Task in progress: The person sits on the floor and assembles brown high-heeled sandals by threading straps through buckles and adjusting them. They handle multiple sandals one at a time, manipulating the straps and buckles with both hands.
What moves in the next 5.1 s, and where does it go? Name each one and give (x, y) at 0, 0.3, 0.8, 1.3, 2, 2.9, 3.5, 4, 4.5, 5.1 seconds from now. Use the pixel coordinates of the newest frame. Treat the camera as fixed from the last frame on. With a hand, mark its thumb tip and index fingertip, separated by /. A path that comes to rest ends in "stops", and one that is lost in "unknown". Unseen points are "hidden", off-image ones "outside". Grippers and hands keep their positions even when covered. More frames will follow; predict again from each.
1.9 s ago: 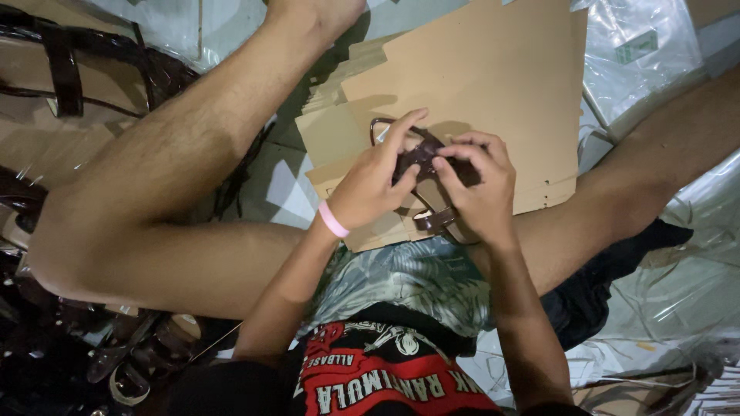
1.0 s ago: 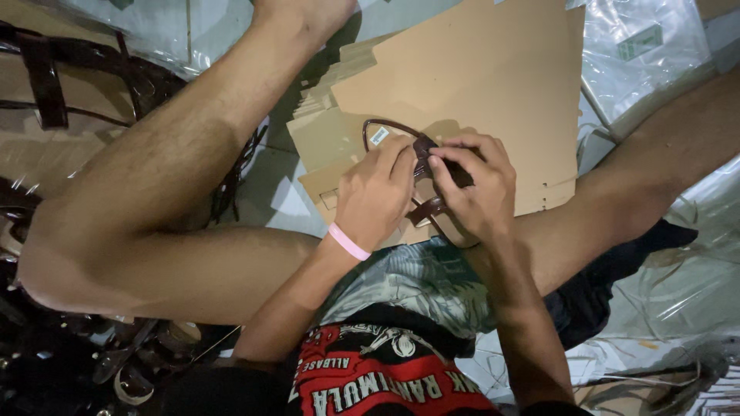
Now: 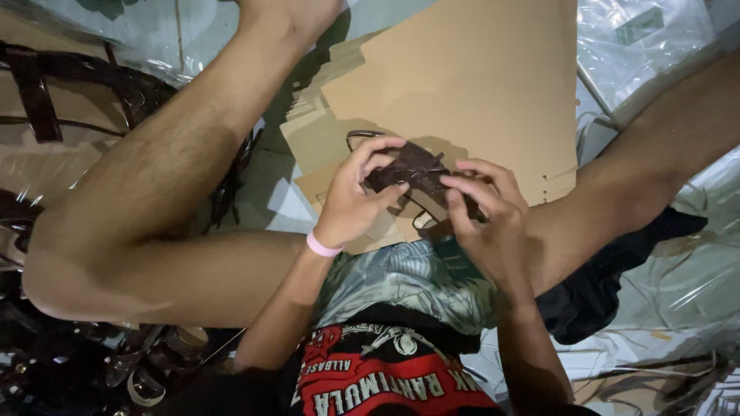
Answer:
brown sandal: (419, 185) (418, 188) (415, 191) (414, 193) (417, 191) (416, 196) (414, 194) (407, 188) (396, 184) (412, 181)
left hand: (405, 191)/(404, 143) (408, 199)/(408, 150) (423, 196)/(414, 181) (422, 202)/(417, 179) (427, 192)/(421, 177) (415, 207)/(413, 178) (408, 206)/(407, 158) (409, 203)/(404, 170) (385, 160)/(385, 148) (410, 160)/(402, 145)
right hand: (455, 193)/(451, 176) (442, 187)/(449, 169) (442, 187)/(447, 178) (441, 186)/(447, 180) (445, 183)/(451, 177) (444, 206)/(447, 182) (451, 200)/(455, 185) (432, 194)/(435, 178) (414, 167)/(416, 156) (424, 160)/(429, 149)

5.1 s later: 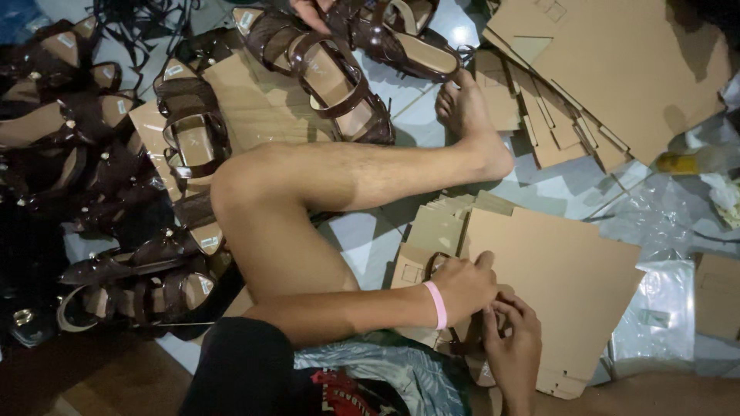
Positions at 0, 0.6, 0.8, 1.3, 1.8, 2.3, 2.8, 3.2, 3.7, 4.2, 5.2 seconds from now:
brown sandal: (468, 318) (465, 320) (463, 319) (459, 326) (456, 326) (456, 323) (457, 325) (452, 332) (455, 328) (456, 331) (447, 330)
left hand: (481, 303)/(480, 289) (477, 296)/(475, 285) (472, 290)/(470, 290) (451, 297)/(458, 296) (457, 297)/(454, 294) (445, 299)/(455, 296) (445, 303)/(458, 296) (438, 311)/(449, 309) (444, 307)/(454, 302) (451, 305)/(453, 303) (445, 304)/(446, 301)
right hand: (488, 310)/(494, 305) (487, 308)/(491, 308) (488, 309)/(492, 307) (476, 326)/(483, 324) (468, 324)/(476, 319) (464, 324)/(473, 324) (466, 325)/(475, 329) (463, 329)/(471, 326) (466, 323)/(470, 322) (466, 332)/(469, 324) (456, 328)/(465, 328)

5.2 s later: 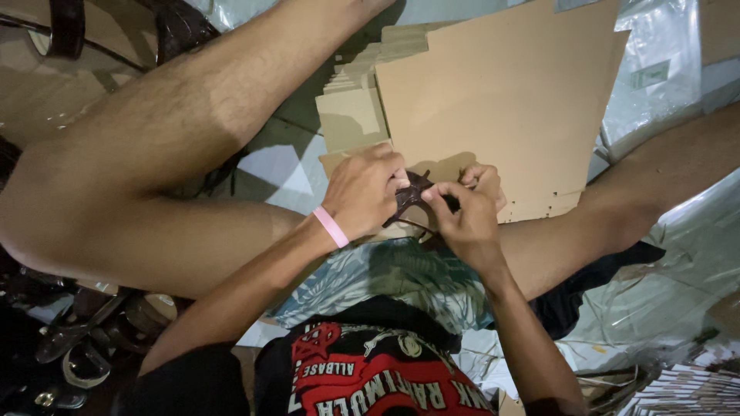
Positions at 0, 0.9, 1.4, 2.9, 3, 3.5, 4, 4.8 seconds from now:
brown sandal: (414, 206) (427, 217) (441, 219) (461, 189) (461, 189) (461, 189) (458, 191) (455, 188)
left hand: (397, 183)/(397, 180) (409, 208)/(387, 154) (427, 213)/(416, 147) (443, 195)/(466, 114) (444, 187)/(466, 113) (443, 161)/(464, 121) (456, 175)/(463, 121) (466, 182)/(468, 121)
right hand: (425, 197)/(435, 191) (460, 192)/(450, 182) (467, 203)/(455, 192) (497, 178)/(486, 162) (498, 180)/(487, 163) (492, 180)/(482, 165) (480, 186)/(477, 168) (458, 226)/(478, 168)

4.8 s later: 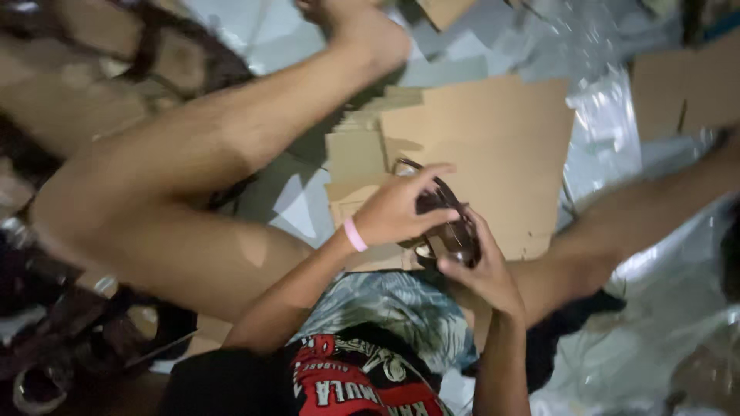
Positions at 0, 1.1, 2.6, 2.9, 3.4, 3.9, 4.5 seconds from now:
brown sandal: (442, 222) outside outside stops
brown sandal: hidden outside (356, 228) (444, 190) (445, 207) stops
bundle of thin brown straps: hidden (252, 152) (252, 152) (257, 156) (328, 149) (425, 139) (380, 119)
left hand: (450, 219)/(453, 169) (150, 209)/(17, 178) (277, 182)/(255, 156) (268, 159)/(261, 151) (287, 144)/(285, 121) (399, 160)/(405, 148) (371, 145)/(369, 127)
right hand: (442, 262)/(461, 211) (216, 45)/outside (438, 210)/(445, 187) (453, 208)/(456, 190) (498, 219)/(505, 204) (440, 136)/(428, 128) (483, 117)/(520, 96)

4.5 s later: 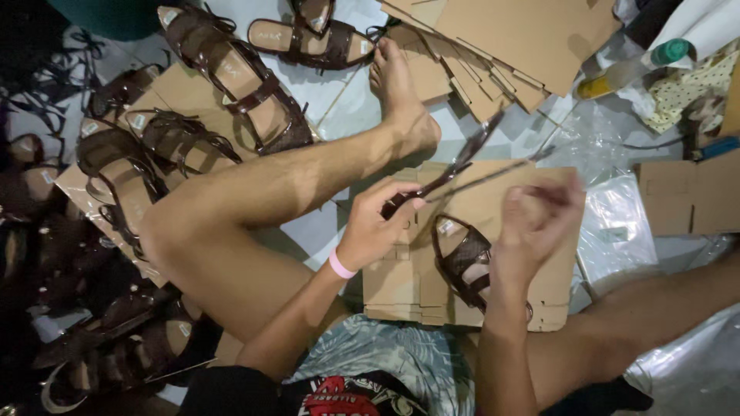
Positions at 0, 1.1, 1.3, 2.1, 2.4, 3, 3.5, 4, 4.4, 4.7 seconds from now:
bundle of thin brown straps: (430, 185) (229, 154) (159, 109) hidden hidden hidden hidden hidden hidden hidden
thin brown strap: (491, 177) (655, 167) (657, 223) (553, 266) (558, 262) (522, 287) (520, 280) (516, 276) (506, 256) (520, 271)
left hand: (420, 204)/(419, 190) (266, 154)/(262, 128) (160, 69)/(145, 63) (492, 299)/(509, 290) (497, 321)/(510, 302) (468, 315)/(471, 303) (427, 327)/(431, 320) (425, 308)/(427, 299) (427, 296)/(433, 294) (449, 310)/(457, 310)
right hand: (518, 193)/(551, 180) outside/(717, 268) (733, 300)/(678, 285) (517, 290)/(535, 291) (526, 288)/(536, 294) (541, 276)/(547, 257) (583, 247)/(585, 244) (612, 243)/(610, 249) (576, 276)/(566, 254) (464, 317)/(455, 306)

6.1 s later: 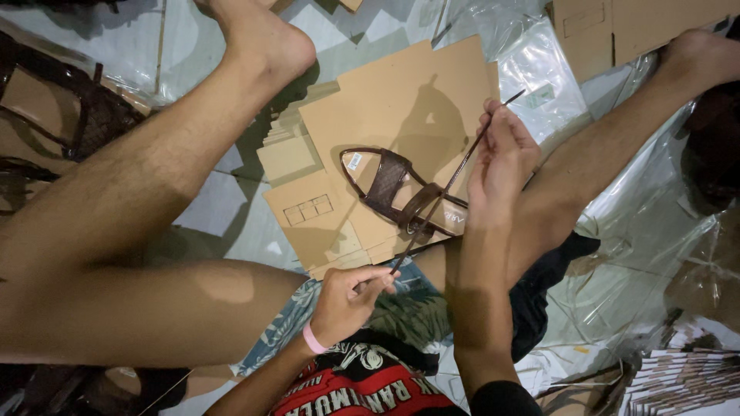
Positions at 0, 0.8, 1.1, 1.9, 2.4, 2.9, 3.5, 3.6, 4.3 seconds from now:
thin brown strap: (451, 185) (448, 240) (430, 207) (410, 209) (412, 211) (420, 196) (432, 189) (433, 186) (404, 180)
left hand: (385, 280)/(393, 269) (355, 233)/(366, 215) (388, 209)/(407, 197) (399, 201)/(404, 187) (381, 179)/(385, 157) (401, 193)/(407, 186) (421, 199)/(422, 185) (418, 195)/(422, 182) (389, 156)/(392, 147)
right hand: (502, 112)/(495, 107) (479, 151)/(474, 164) (427, 191)/(421, 186) (412, 203)/(417, 201) (440, 199)/(442, 195) (428, 198)/(460, 179) (435, 189)/(472, 172) (432, 188)/(470, 169) (403, 202)/(399, 186)

